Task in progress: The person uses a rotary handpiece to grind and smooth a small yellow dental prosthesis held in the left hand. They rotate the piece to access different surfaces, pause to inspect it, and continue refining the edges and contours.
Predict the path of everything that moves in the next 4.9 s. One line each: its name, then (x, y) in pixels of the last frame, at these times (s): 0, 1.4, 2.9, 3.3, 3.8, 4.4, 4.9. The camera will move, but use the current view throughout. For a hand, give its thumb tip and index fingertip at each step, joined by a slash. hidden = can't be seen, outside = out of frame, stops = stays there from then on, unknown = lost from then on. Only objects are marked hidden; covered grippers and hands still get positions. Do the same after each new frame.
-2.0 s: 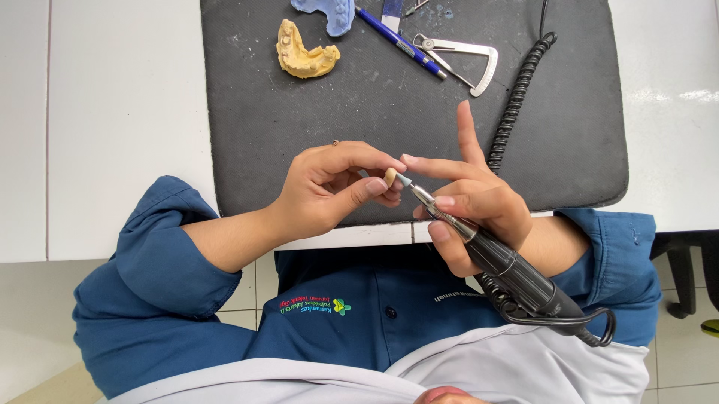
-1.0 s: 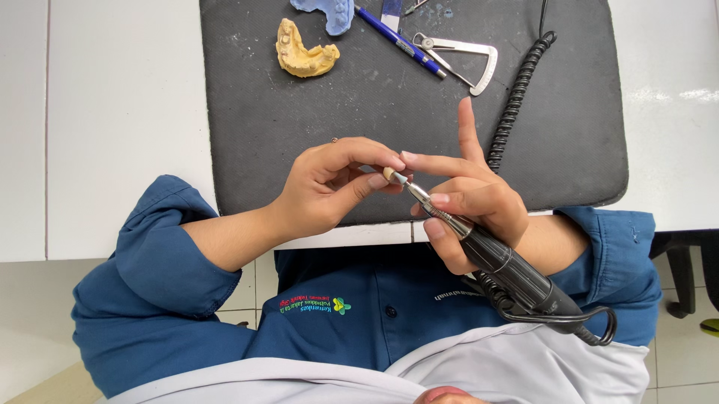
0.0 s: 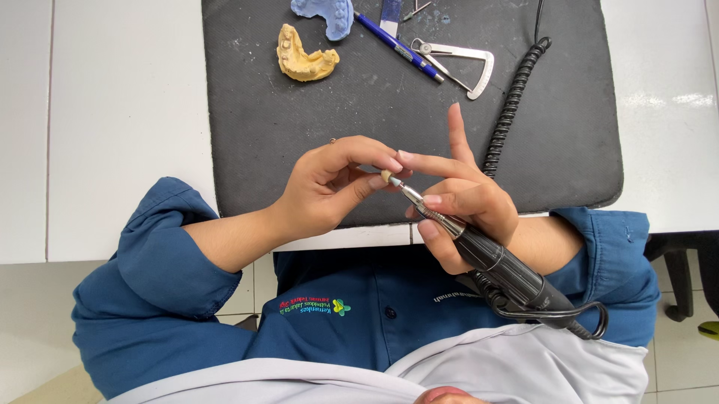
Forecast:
black rotary handpiece: (492, 257) (518, 247) (506, 251) (492, 252) (489, 253) (492, 249) (496, 245)
left hand: (380, 183)/(394, 168) (374, 177)/(390, 162) (378, 170)/(389, 156) stops
right hand: (428, 215)/(434, 198) (455, 202)/(468, 183) (433, 206)/(438, 192) (425, 205)/(433, 194) (418, 205)/(426, 193) (425, 202)/(435, 191) (427, 199)/(435, 185)

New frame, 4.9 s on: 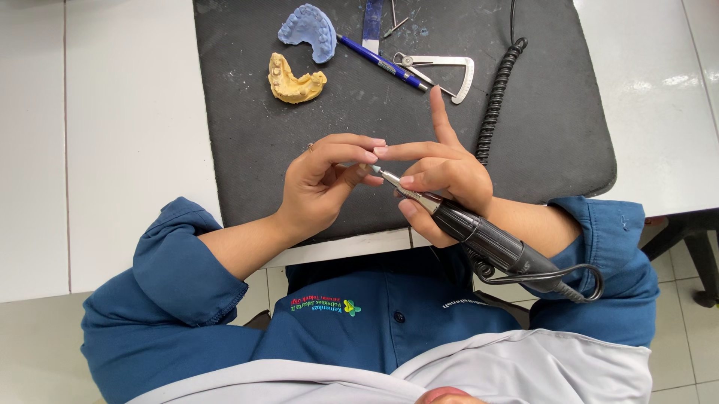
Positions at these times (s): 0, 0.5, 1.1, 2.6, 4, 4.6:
small yellow dental prosthesis: (363, 168) (362, 170) (362, 169) (355, 143) hidden (362, 149)
black rotary handpiece: (476, 232) (477, 234) (474, 230) (510, 199) (493, 192) (494, 192)
left hand: (363, 169)/(372, 160) (362, 171)/(368, 159) (360, 170)/(367, 157) (350, 155)/(362, 137) unknown
right hand: (409, 195)/(413, 180) (411, 197)/(413, 184) (407, 196)/(412, 184) (433, 163)/(442, 148) (415, 179)/(419, 169) (414, 178)/(420, 168)

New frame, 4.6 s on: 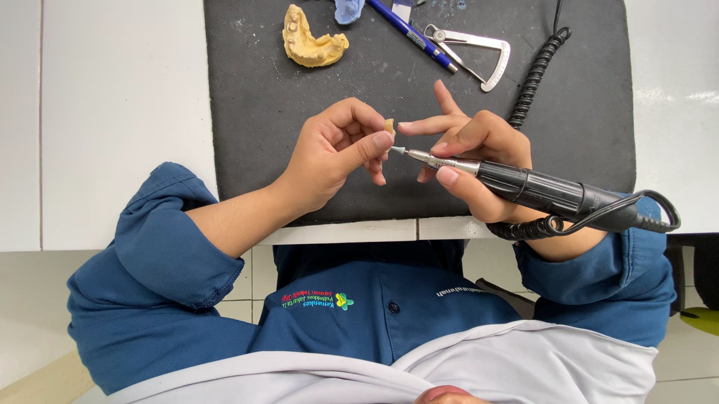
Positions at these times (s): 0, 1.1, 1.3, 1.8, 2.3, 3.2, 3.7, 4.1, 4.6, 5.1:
small yellow dental prosthesis: (389, 126) (392, 128) (392, 128) (394, 128) (393, 119) (402, 151) (392, 106) (372, 71) (315, 22) (293, 2)
black rotary handpiece: (530, 187) (532, 186) (532, 185) (524, 200) (542, 187) (462, 158) (444, 151) (420, 133) (401, 117) (403, 119)
left hand: (382, 140)/(384, 133) (386, 140)/(385, 137) (386, 141)/(385, 138) (387, 143)/(393, 135) (389, 137)/(395, 128) (392, 159)/(385, 147) (386, 118)/(379, 109) (365, 85)/(355, 75) (316, 20)/(319, 14) outside
right hand: (444, 163)/(452, 153) (448, 162)/(452, 153) (448, 162)/(452, 153) (441, 171)/(447, 156) (467, 157)/(477, 141) (429, 112)/(433, 96) (451, 105)/(437, 96) (462, 95)/(459, 84) (461, 95)/(457, 90) (497, 64)/(481, 68)

